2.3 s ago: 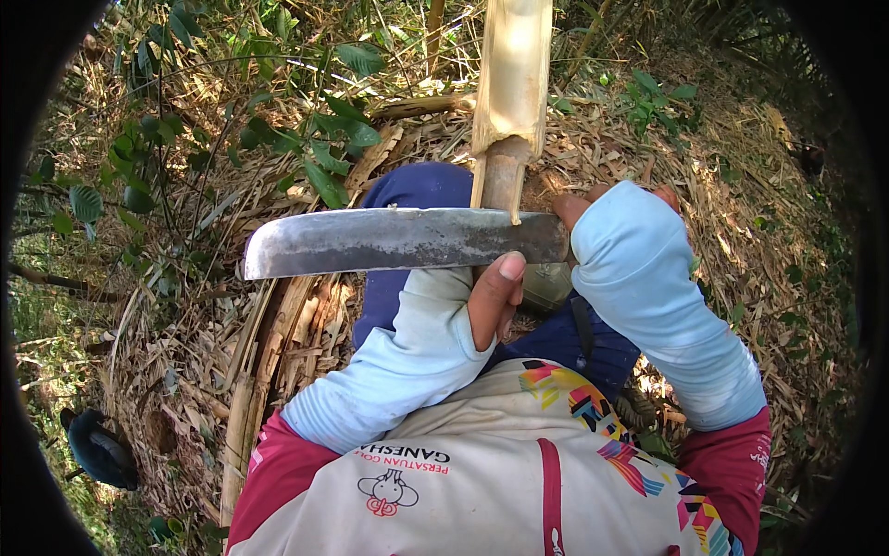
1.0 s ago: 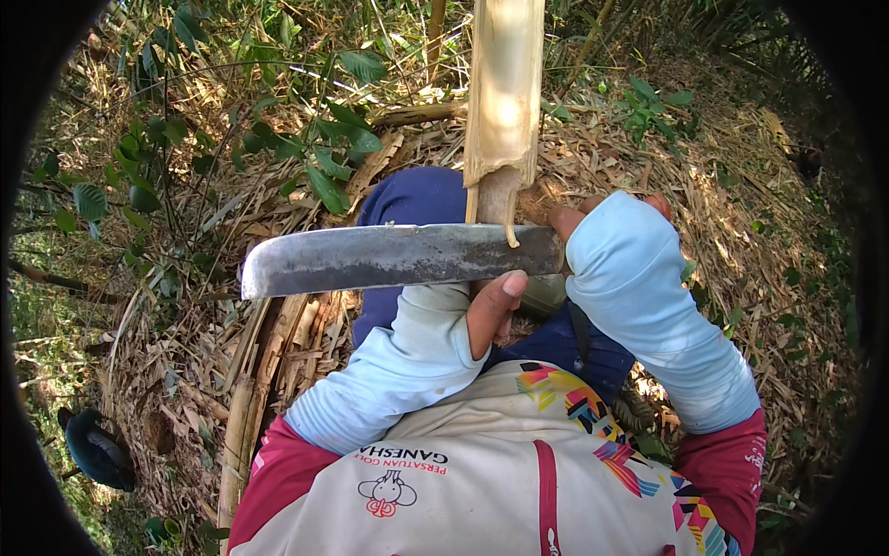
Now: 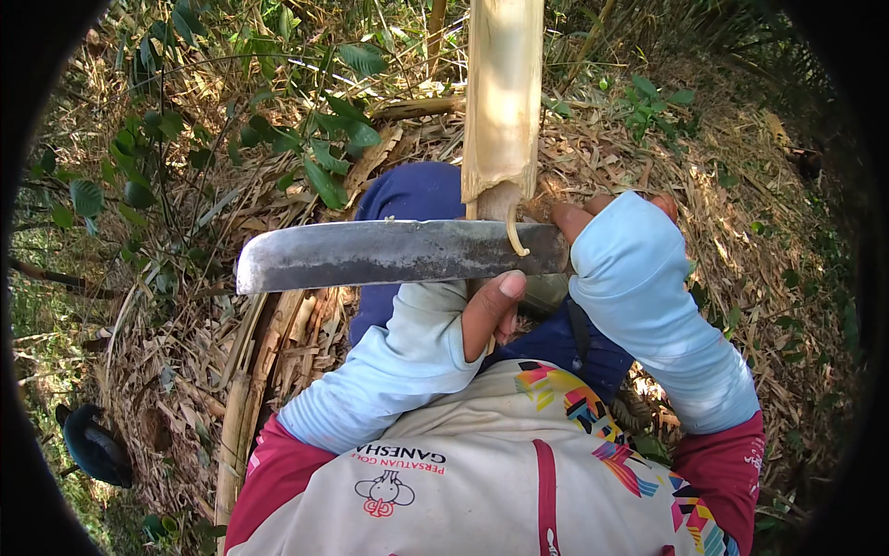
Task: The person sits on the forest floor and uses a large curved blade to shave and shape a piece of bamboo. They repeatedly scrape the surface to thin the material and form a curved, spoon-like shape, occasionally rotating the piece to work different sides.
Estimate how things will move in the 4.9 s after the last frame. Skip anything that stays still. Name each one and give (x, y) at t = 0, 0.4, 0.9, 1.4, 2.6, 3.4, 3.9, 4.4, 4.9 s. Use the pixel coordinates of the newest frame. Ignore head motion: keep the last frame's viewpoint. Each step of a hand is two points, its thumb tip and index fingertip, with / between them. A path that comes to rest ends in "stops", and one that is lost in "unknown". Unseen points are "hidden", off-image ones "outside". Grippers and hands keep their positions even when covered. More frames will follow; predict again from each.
large curved steel machete: (428, 250) (431, 249) (434, 237) (429, 228) (432, 239) (422, 259) (421, 262) (424, 260) (423, 226)
carved bamboo piece: (500, 178) (508, 180) (507, 179) (502, 172) (499, 147) (506, 139) (509, 136) (505, 133) (501, 134)
left hand: (519, 270)/(518, 278) (534, 268)/(520, 272) (535, 260)/(523, 239) (536, 259)/(523, 245) (502, 251)/(516, 236) (512, 293)/(500, 226) (515, 293)/(519, 266) (526, 274)/(508, 285) (525, 265)/(506, 252)
right hand: (571, 250)/(576, 232) (576, 238)/(580, 222) (574, 232)/(573, 203) (575, 235)/(569, 209) (570, 264)/(565, 224) (559, 279)/(553, 245) (562, 273)/(548, 238) (556, 252)/(551, 233) (560, 234)/(557, 214)

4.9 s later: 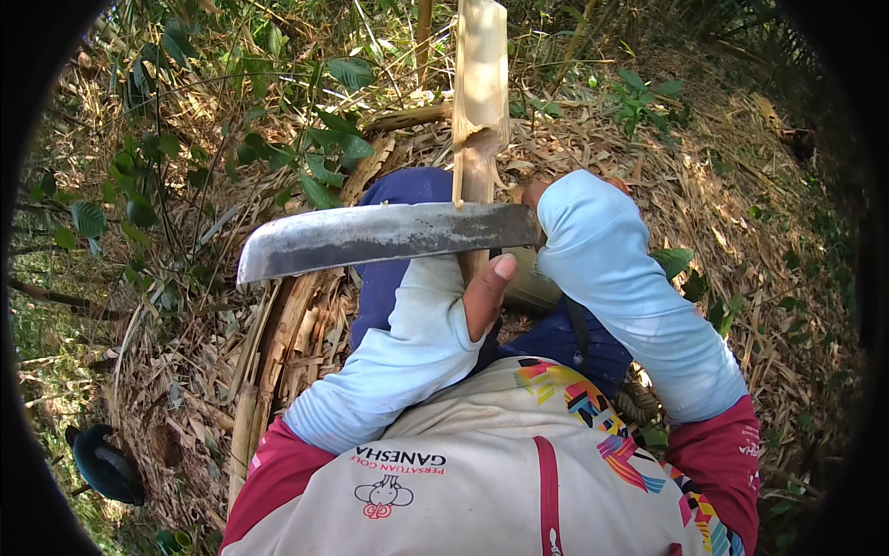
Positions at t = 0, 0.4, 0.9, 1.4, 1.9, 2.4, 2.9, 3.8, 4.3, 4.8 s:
large curved steel machete: (414, 231) (407, 210) (403, 252) (406, 229) (401, 251) (412, 187) (415, 245) (459, 243) (464, 261) (455, 267)
carved bamboo piece: (479, 136) (472, 134) (467, 137) (475, 140) (477, 138) (488, 144) (460, 133) (458, 132) (470, 136) (470, 138)
left hand: (510, 261)/(494, 250) (512, 263)/(488, 241) (520, 276)/(503, 248) (518, 282)/(507, 253) (514, 287)/(495, 280) (514, 297)/(488, 255) (509, 283)/(497, 256) (504, 283)/(496, 258) (508, 291)/(501, 273) (506, 297)/(507, 268)
right hand: (548, 229)/(544, 210) (542, 241)/(529, 203) (532, 258)/(524, 226) (536, 245)/(532, 218) (542, 256)/(534, 218) (545, 227)/(550, 200) (543, 255)/(538, 216) (573, 253)/(567, 213) (585, 263)/(581, 227) (582, 265)/(577, 231)

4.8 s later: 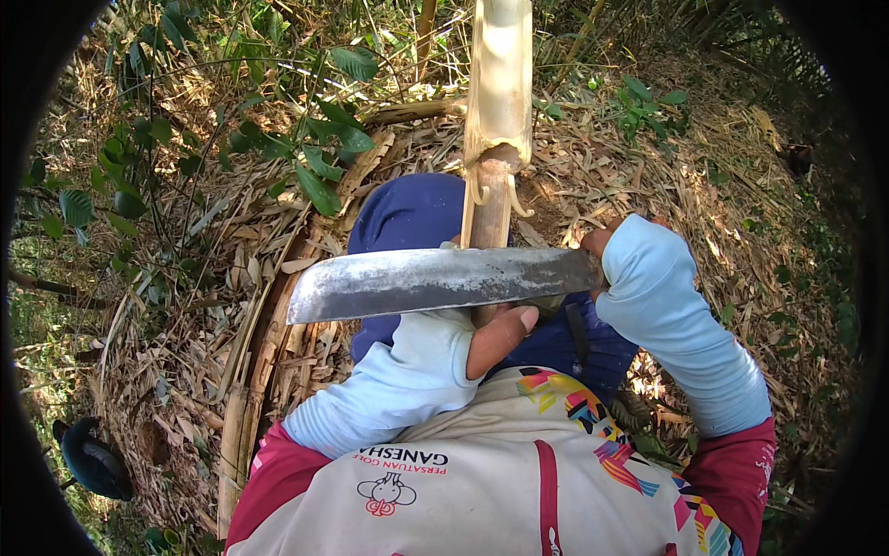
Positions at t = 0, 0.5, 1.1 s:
right hand: (596, 282)/(593, 248) (597, 277)/(584, 223) (596, 273)/(584, 232)

